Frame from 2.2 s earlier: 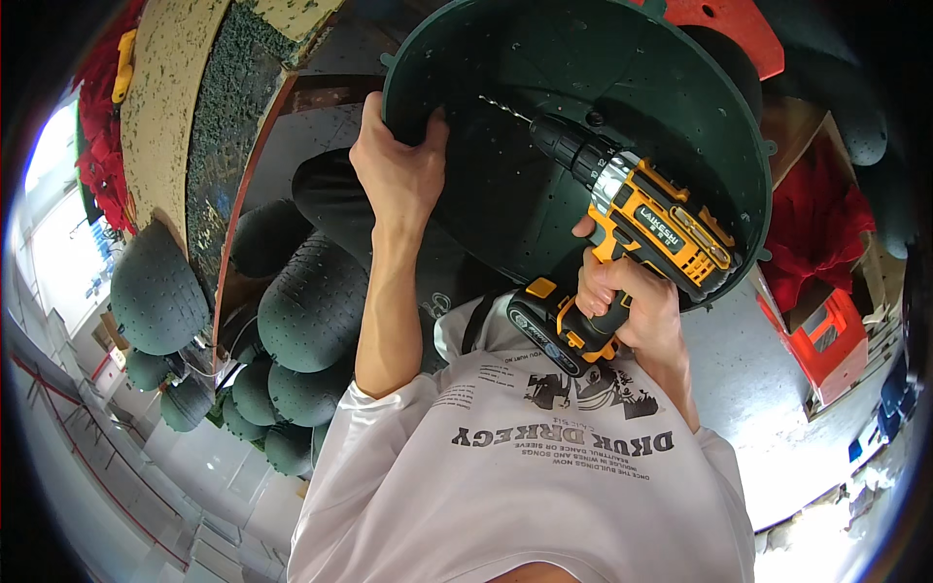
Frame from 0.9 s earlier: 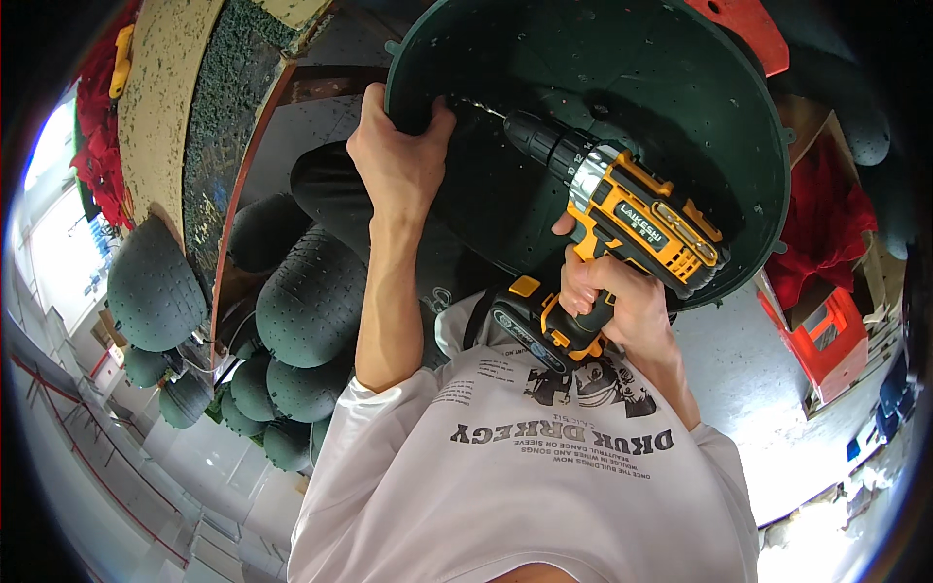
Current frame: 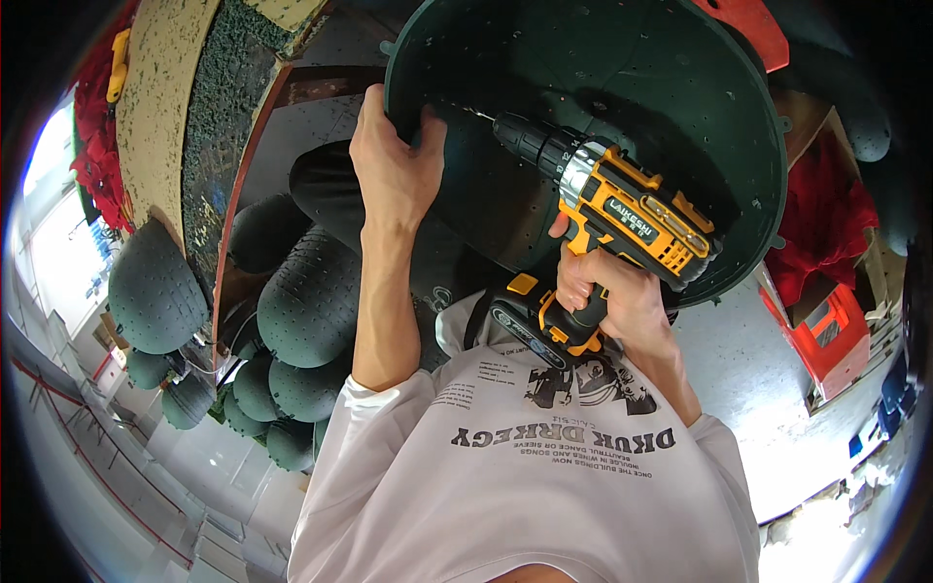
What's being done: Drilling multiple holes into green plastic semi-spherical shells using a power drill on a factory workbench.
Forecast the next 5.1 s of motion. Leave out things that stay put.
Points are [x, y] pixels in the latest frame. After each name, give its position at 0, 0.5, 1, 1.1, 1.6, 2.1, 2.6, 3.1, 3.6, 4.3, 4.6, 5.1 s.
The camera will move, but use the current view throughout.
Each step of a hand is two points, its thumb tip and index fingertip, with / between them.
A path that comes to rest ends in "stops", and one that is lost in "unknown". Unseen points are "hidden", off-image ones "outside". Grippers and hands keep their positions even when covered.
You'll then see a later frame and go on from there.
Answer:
yellow and black cordless drill: [617, 216] [623, 212] [622, 210] [624, 210] [628, 209] [628, 211] [627, 208] [594, 198] [721, 298] [770, 210] [772, 196] [781, 213]
green perforated plastic dome shell: [586, 138] [597, 126] [592, 132] [593, 131] [596, 130] [599, 131] [598, 130] [608, 147] [593, 132] hidden hidden outside
left hand: [436, 105]/[409, 98] [451, 101]/[431, 87] [445, 100]/[419, 89] [447, 99]/[419, 91] [452, 98]/[420, 94] [454, 99]/[421, 96] [455, 101]/[425, 98] [440, 127]/[427, 127] [441, 110]/[427, 112] unknown
right hand: [580, 263]/[562, 251] [587, 256]/[576, 236] [590, 263]/[571, 258] [590, 266]/[571, 262] [587, 271]/[597, 290] [590, 268]/[595, 284] [596, 258]/[578, 236] [557, 248]/[541, 228] [667, 329]/[662, 285] [734, 240]/[713, 188] [747, 222]/[728, 174] [755, 240]/[733, 190]

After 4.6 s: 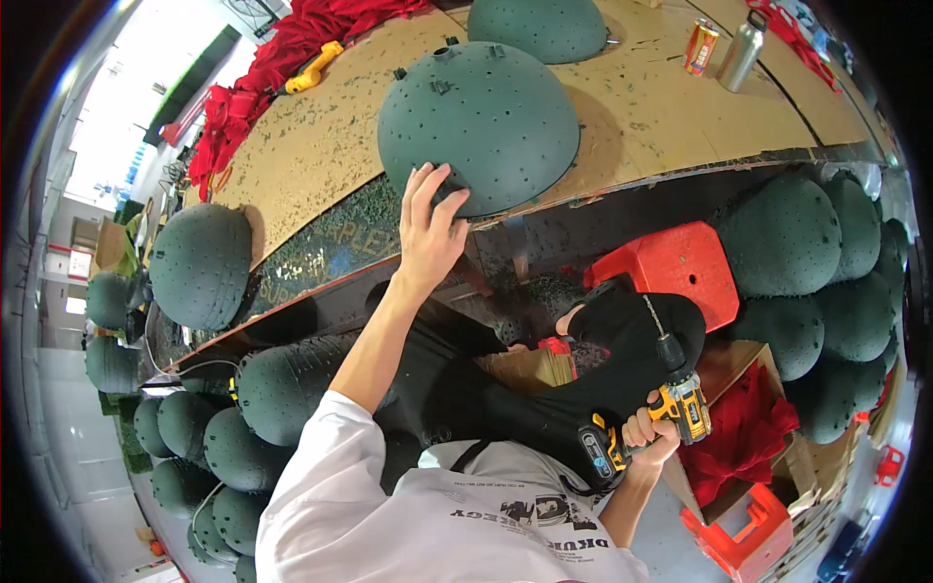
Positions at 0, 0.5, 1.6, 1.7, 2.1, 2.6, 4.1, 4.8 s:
yellow and black cordless drill: [678, 407] [680, 413] [676, 410] [670, 408] [628, 391] [581, 371] [529, 328] [508, 304]
green perforated plastic dome shell: [478, 128] [475, 147] [457, 138] [452, 145] [440, 169] [438, 168] [450, 174] [452, 171]
left hand: [454, 214]/[461, 192] [490, 249]/[504, 234] [406, 208]/[410, 204] [401, 221]/[407, 218] [450, 292]/[428, 271] [480, 247]/[485, 241] [491, 249]/[485, 240] [460, 249]/[484, 241]
right hand: [658, 423]/[651, 394] [660, 431]/[651, 402] [656, 433]/[645, 406] [648, 431]/[638, 402] [586, 411]/[587, 385] [553, 383]/[547, 376] [507, 369]/[514, 333] [489, 356]/[501, 313]

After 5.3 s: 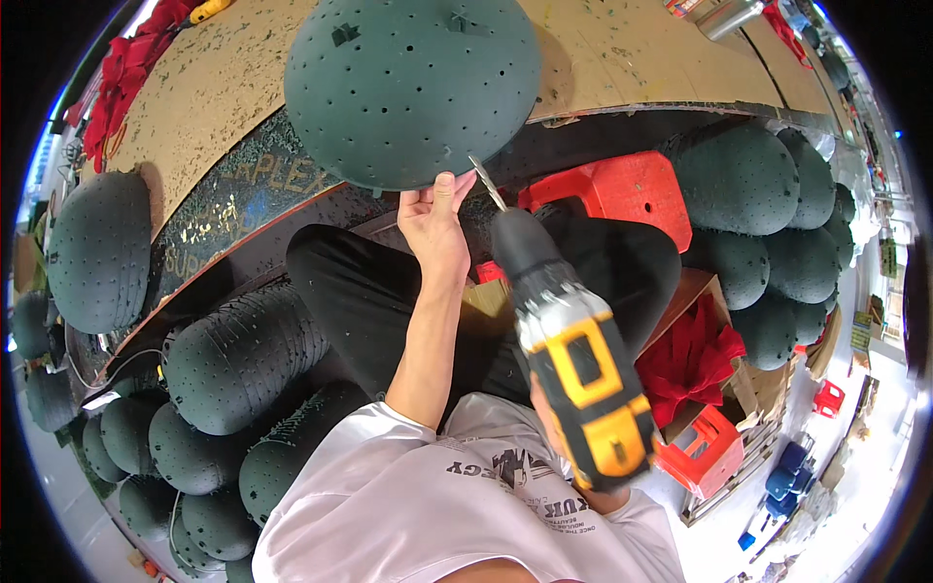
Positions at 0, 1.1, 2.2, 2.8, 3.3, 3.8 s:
yellow and black cordless drill: [577, 367] [667, 315] [663, 311] [658, 305] [661, 272] [686, 247]
green perforated plastic dome shell: [413, 85] [405, 60] [405, 55] [393, 57] [94, 392] outside
left hand: [450, 173]/[439, 159] [304, 135]/[322, 106] [303, 8]/[296, 8] outside unknown
right hand: [534, 378]/[542, 342] [638, 321]/[632, 297] [640, 319]/[632, 294] [634, 313]/[627, 286] [628, 276]/[617, 255] [643, 251]/[624, 240]

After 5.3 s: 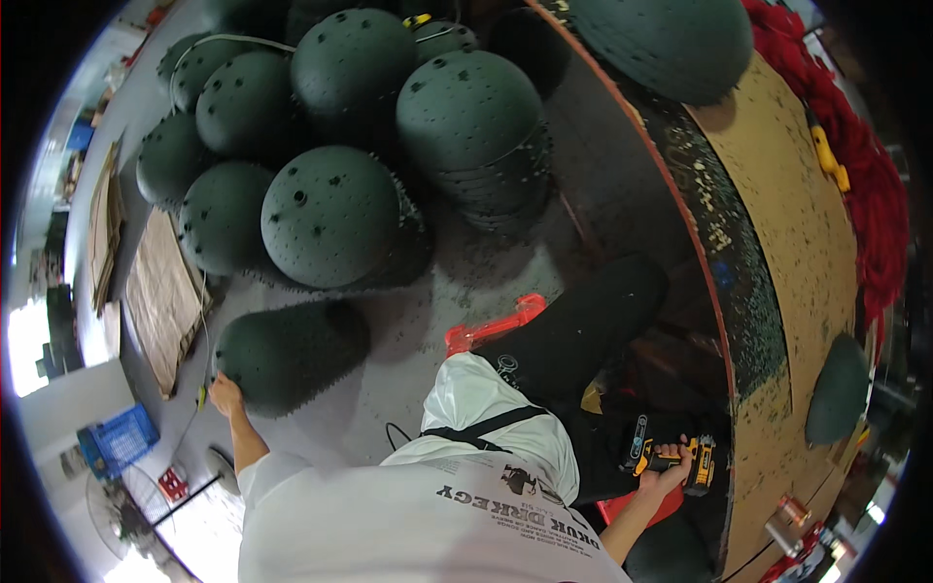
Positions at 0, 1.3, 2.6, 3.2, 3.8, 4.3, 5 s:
yellow and black cordless drill: [694, 463] [608, 527] [605, 513] [648, 435] [638, 427] [661, 393] [653, 423]
green perforated plastic dome shell: [666, 32] [641, 3] [757, 313] [746, 311] stops
left hand: [219, 371]/[221, 380] outside [814, 348]/[817, 327] [815, 362]/[817, 345] stops
right hand: [684, 445]/[685, 436] [607, 511]/[616, 503] [604, 492]/[617, 485] [636, 416]/[652, 416] [635, 405]/[649, 406] [654, 380]/[665, 382] [647, 405]/[665, 404]

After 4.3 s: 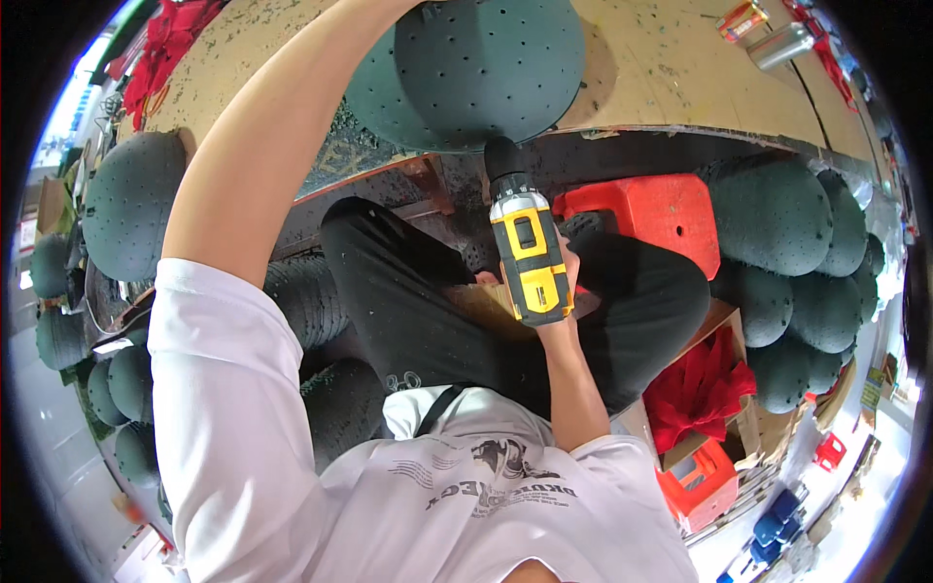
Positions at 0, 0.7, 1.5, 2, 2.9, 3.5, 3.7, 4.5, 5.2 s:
yellow and black cordless drill: [528, 251] [550, 296] [634, 254] [663, 242] [653, 197] [675, 330] [677, 327] [603, 316] [557, 269]
green perforated plastic dome shell: [465, 67] [465, 68] [465, 62] [465, 64] [464, 57] [455, 51] [460, 39] [455, 41] [453, 50]
right hand: [501, 260]/[513, 239] [520, 295]/[526, 271] [596, 283]/[584, 275] [620, 279]/[616, 255] [615, 267]/[615, 230] [641, 331]/[643, 307] [647, 328]/[644, 303] [571, 321]/[572, 306] [520, 274]/[524, 244]

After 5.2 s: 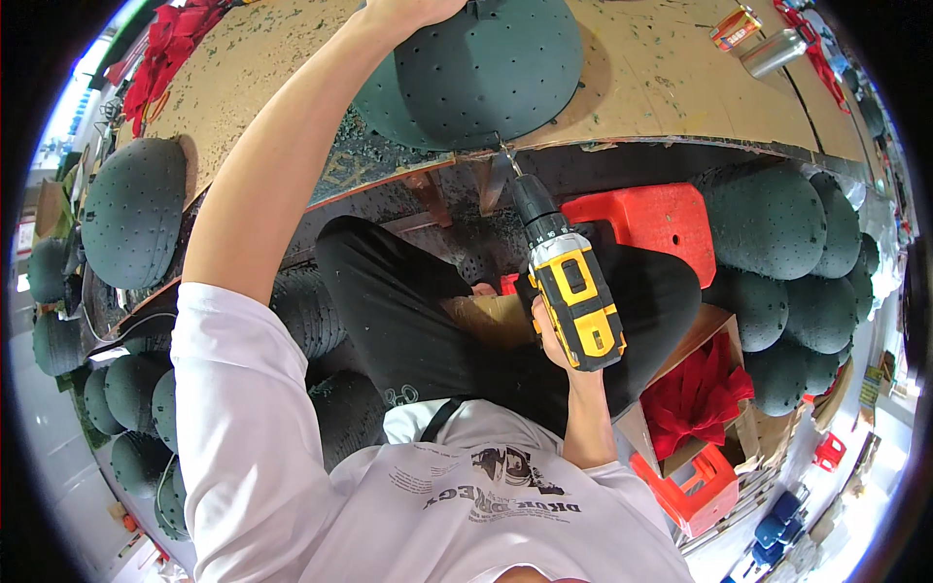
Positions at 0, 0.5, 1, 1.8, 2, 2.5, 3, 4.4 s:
yellow and black cordless drill: [571, 294] [557, 296] [541, 240] [616, 321] [649, 272] [668, 241] [720, 187] [724, 332]
green perforated plastic dome shell: [468, 67] [469, 64] [464, 64] [468, 66] [466, 63] [462, 59] [455, 66] [464, 48]
right hand: [534, 299]/[539, 269] [534, 287]/[537, 268] [499, 265]/[530, 228] [575, 324]/[577, 305] [587, 296]/[586, 282] [599, 277]/[591, 260] [667, 233]/[665, 200] [686, 341]/[685, 306]

